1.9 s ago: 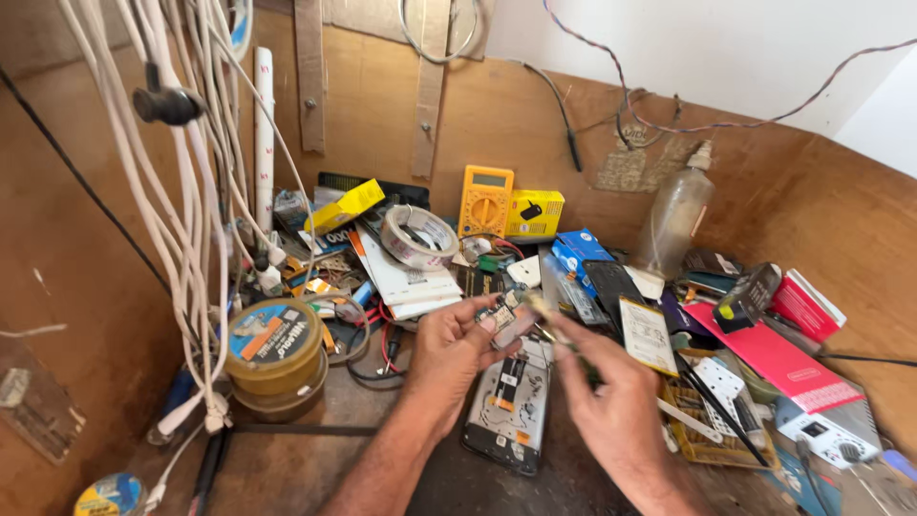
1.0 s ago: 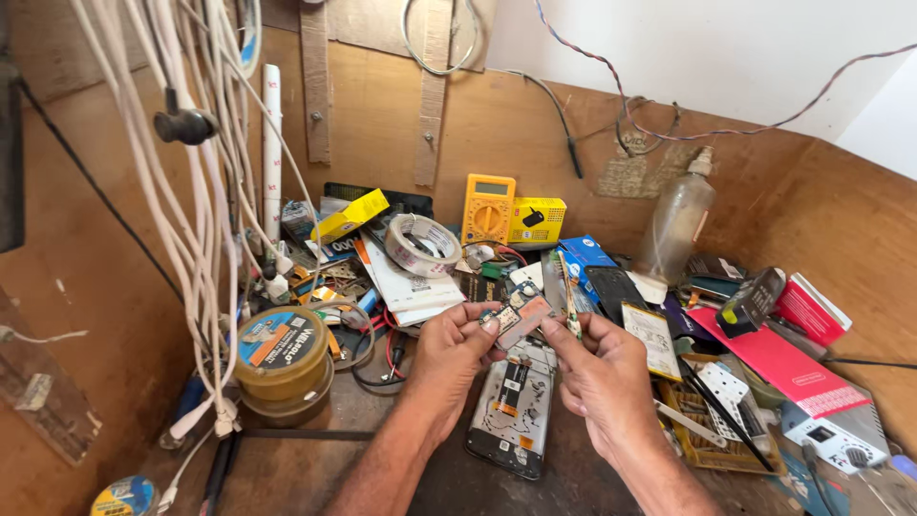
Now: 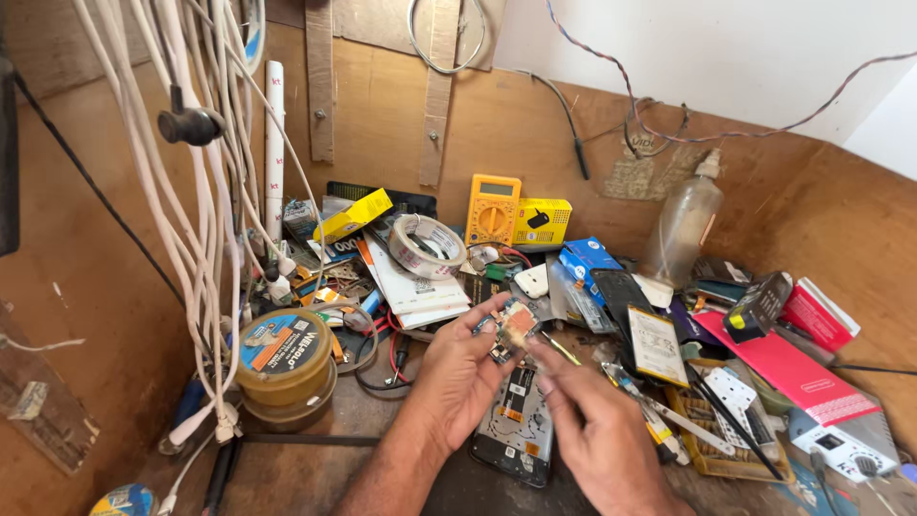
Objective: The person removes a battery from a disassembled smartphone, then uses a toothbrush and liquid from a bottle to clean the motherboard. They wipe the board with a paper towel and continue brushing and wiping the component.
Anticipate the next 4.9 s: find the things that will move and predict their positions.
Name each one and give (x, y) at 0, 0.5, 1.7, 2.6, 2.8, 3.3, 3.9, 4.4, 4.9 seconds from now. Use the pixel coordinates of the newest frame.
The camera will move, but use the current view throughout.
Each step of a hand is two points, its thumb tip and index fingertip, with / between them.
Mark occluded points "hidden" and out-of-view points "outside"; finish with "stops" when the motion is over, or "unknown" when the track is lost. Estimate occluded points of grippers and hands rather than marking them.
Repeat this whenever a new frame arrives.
small phone motherboard: (512, 328) (505, 328) (500, 328) (482, 315) (481, 317) (482, 344) (476, 332) (492, 332) (471, 330)
green and white toothbrush: (549, 367) (548, 374) (539, 376) (589, 384) (590, 382) (570, 370) (515, 370) (543, 355) (531, 383)
left hand: (495, 322)/(507, 294) (488, 321)/(503, 294) (486, 323)/(496, 296) (490, 325)/(493, 312) (497, 325)/(491, 310) (478, 334)/(478, 311) (475, 329)/(472, 304) (485, 333)/(489, 293) (474, 330)/(472, 296)
right hand: (552, 376)/(547, 334) (552, 385)/(542, 343) (548, 387)/(541, 353) (605, 368)/(571, 345) (602, 371)/(568, 346) (564, 379)/(558, 344) (518, 396)/(511, 351) (517, 358)/(508, 325) (540, 386)/(533, 350)

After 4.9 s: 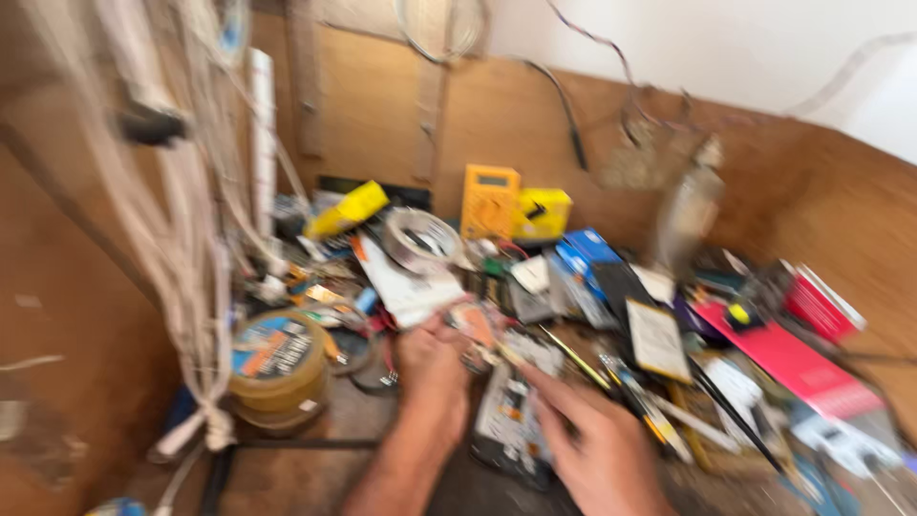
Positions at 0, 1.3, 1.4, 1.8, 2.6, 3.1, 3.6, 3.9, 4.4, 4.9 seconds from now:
small phone motherboard: (471, 328) (489, 335) (481, 333) (495, 328) (491, 339) (489, 340) (491, 341) (495, 339) (487, 335) (481, 331)
green and white toothbrush: (533, 383) (524, 351) (538, 381) (578, 368) (583, 354) (579, 348) (545, 373) (550, 373) (577, 357) (540, 361)
left hand: (474, 329)/(472, 294) (488, 327)/(490, 296) (480, 327)/(480, 298) (481, 319)/(486, 291) (426, 297)/(486, 288) (430, 298)/(487, 285) (437, 299)/(492, 289) (446, 300)/(495, 286) (452, 302)/(491, 285) (444, 299)/(488, 282)
right hand: (542, 386)/(534, 350) (535, 362)/(524, 325) (545, 396)/(533, 356) (546, 370)/(554, 371) (562, 343)/(569, 327) (561, 346)/(562, 338) (500, 386)/(529, 346) (505, 381)/(534, 342) (555, 348)/(559, 338) (542, 368)/(534, 337)

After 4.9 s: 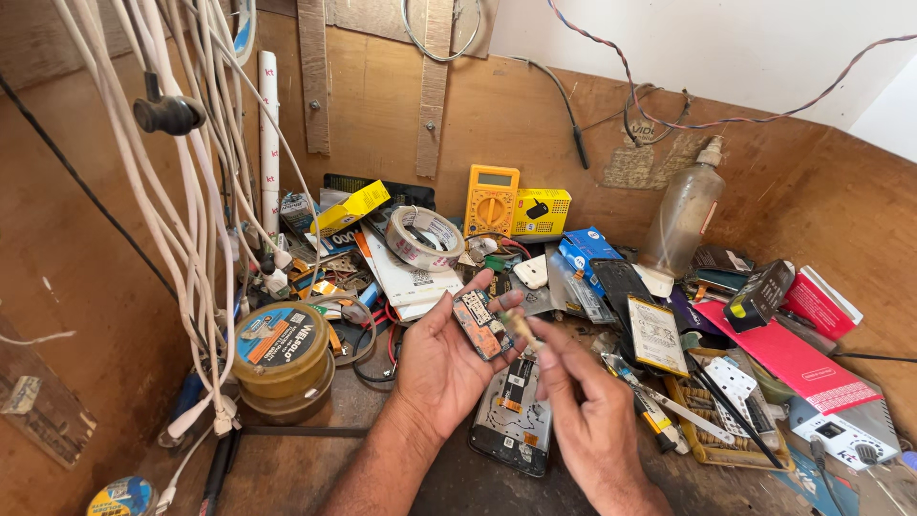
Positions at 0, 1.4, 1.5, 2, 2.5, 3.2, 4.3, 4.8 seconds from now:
green and white toothbrush: (542, 351) (577, 371) (570, 370) (546, 381) (581, 360) (621, 368) (603, 384) (581, 344)
left hand: (446, 291)/(490, 274) (446, 287)/(489, 265) (449, 288)/(494, 267) (457, 291)/(503, 275) (451, 295)/(499, 279) (498, 344)/(495, 295) (507, 348)/(514, 326) (503, 342)/(503, 316)
right hand: (543, 359)/(536, 328) (566, 373)/(560, 344) (556, 379)/(548, 345) (544, 390)/(528, 351) (577, 370)/(577, 339) (602, 371)/(628, 359) (577, 375)/(600, 351) (554, 317)/(558, 335)

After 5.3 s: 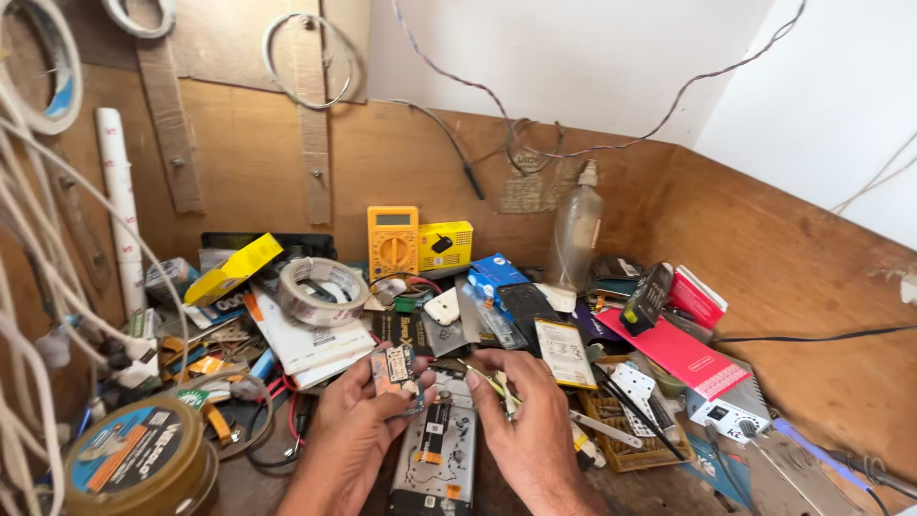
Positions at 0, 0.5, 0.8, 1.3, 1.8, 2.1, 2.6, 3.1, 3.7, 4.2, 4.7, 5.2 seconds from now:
small phone motherboard: (396, 376) (410, 380) (412, 370) (414, 375) (415, 381) (417, 381) (416, 378) (416, 375) (425, 366) hidden hidden hidden
green and white toothbrush: (507, 400) (522, 400) (509, 431) (479, 508) stops
white LCD packaging sleeve with yellow print: (321, 341) (321, 341) (321, 341) (292, 333) (304, 282) (365, 243) (384, 326) (411, 307) (458, 315) (415, 331) (422, 322) (422, 320)
orange and white Premium packet: (305, 364) (305, 364) (305, 364) (305, 364) (276, 359) (245, 393) stops
left hand: (406, 397)/(406, 355) (415, 397)/(422, 360) (420, 387)/(426, 359) (422, 377)/(408, 346) (425, 404)/(433, 368) (422, 403)/(430, 364) (428, 380)/(431, 355) (436, 387)/(442, 347) (429, 384)/(426, 352) (433, 382)/(438, 356) (431, 386)/(440, 352) (433, 372)/(440, 346)
right hand: (475, 379)/(481, 360) (477, 383)/(483, 364) (435, 378)/(438, 361) (276, 379)/(331, 329) (334, 256)/(350, 258) (435, 219)/(442, 221) (450, 407)/(416, 366) (464, 381)/(427, 334) (496, 344)/(493, 322) (456, 394)/(419, 365) (465, 389)/(423, 355) (460, 380)/(414, 346)

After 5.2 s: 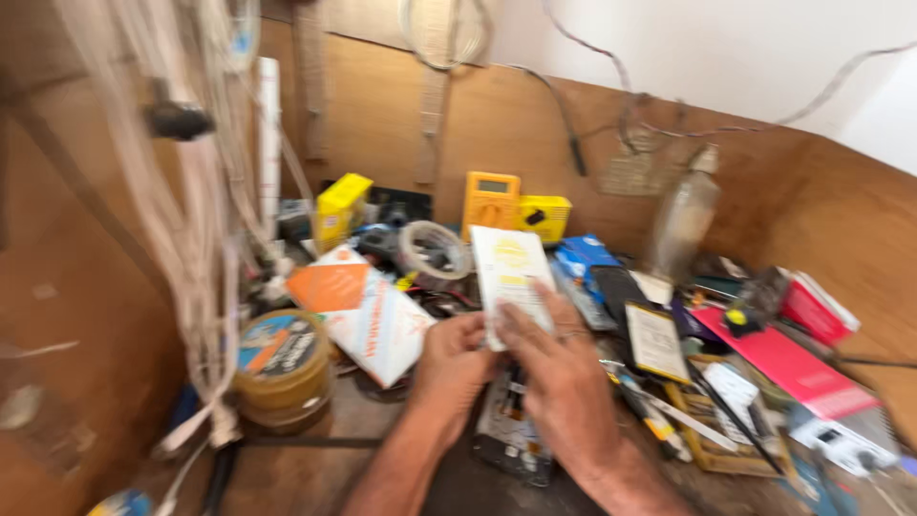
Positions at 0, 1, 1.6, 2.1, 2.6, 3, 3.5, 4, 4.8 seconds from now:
small phone motherboard: hidden (511, 325) hidden hidden (506, 323) (505, 323) (503, 324) (451, 341) (479, 337)
white LCD packaging sleeve with yellow print: (513, 280) (599, 375) (549, 397) (552, 400) (553, 422) (546, 425) (620, 328) (586, 306) (605, 299)
left hand: (512, 334)/(521, 312) (511, 339)/(514, 309) (518, 341)/(530, 307) (515, 344)/(527, 307) (515, 350)/(530, 309) (512, 358)/(533, 313) (490, 316)/(496, 301) (419, 290)/(491, 286) (466, 308)/(471, 301)
right hand: (541, 345)/(501, 304) (638, 287)/(608, 270) (522, 300)/(541, 300) (527, 309)/(535, 301) (514, 328)/(531, 317) (515, 326)/(526, 314) (657, 242)/(677, 251) (596, 286)/(613, 269) (617, 271)/(614, 258)

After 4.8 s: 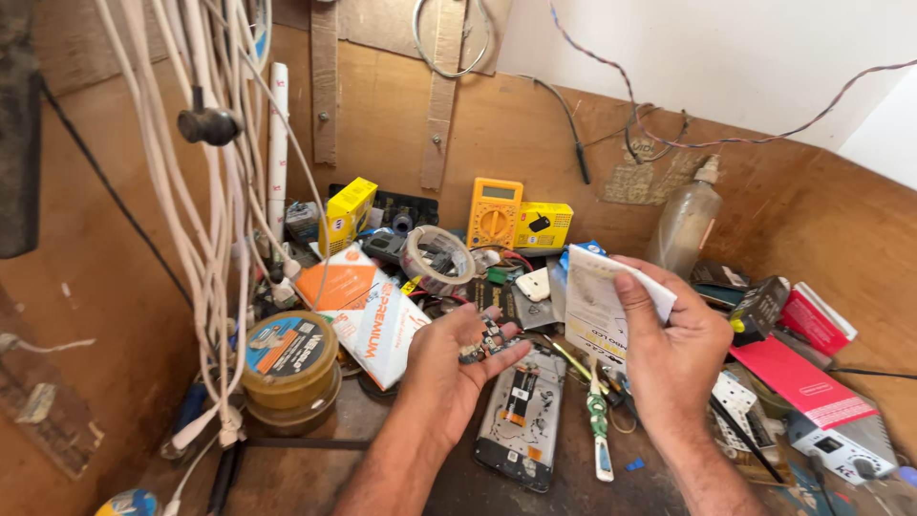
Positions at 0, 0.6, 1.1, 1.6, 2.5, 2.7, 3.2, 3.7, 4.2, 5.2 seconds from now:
white LCD packaging sleeve with yellow print: (609, 305) (570, 328) (567, 315) (589, 300) (588, 320) (582, 319) (582, 316) (581, 303) (579, 328) (573, 334)
left hand: (470, 312)/(475, 306) (510, 338)/(513, 292) (506, 348)/(509, 299) (503, 347)/(505, 298) (498, 344)/(502, 295) (499, 347)/(502, 295) (496, 349)/(498, 295) (501, 348)/(504, 301) (497, 358)/(505, 302) (440, 299)/(488, 296)
right hand: (620, 278)/(618, 265) (537, 356)/(505, 313) (534, 352)/(497, 314) (557, 317)/(531, 293) (543, 334)/(512, 306) (539, 341)/(502, 310) (535, 347)/(502, 313) (558, 319)/(529, 302) (521, 333)/(511, 314) (534, 342)/(515, 312)

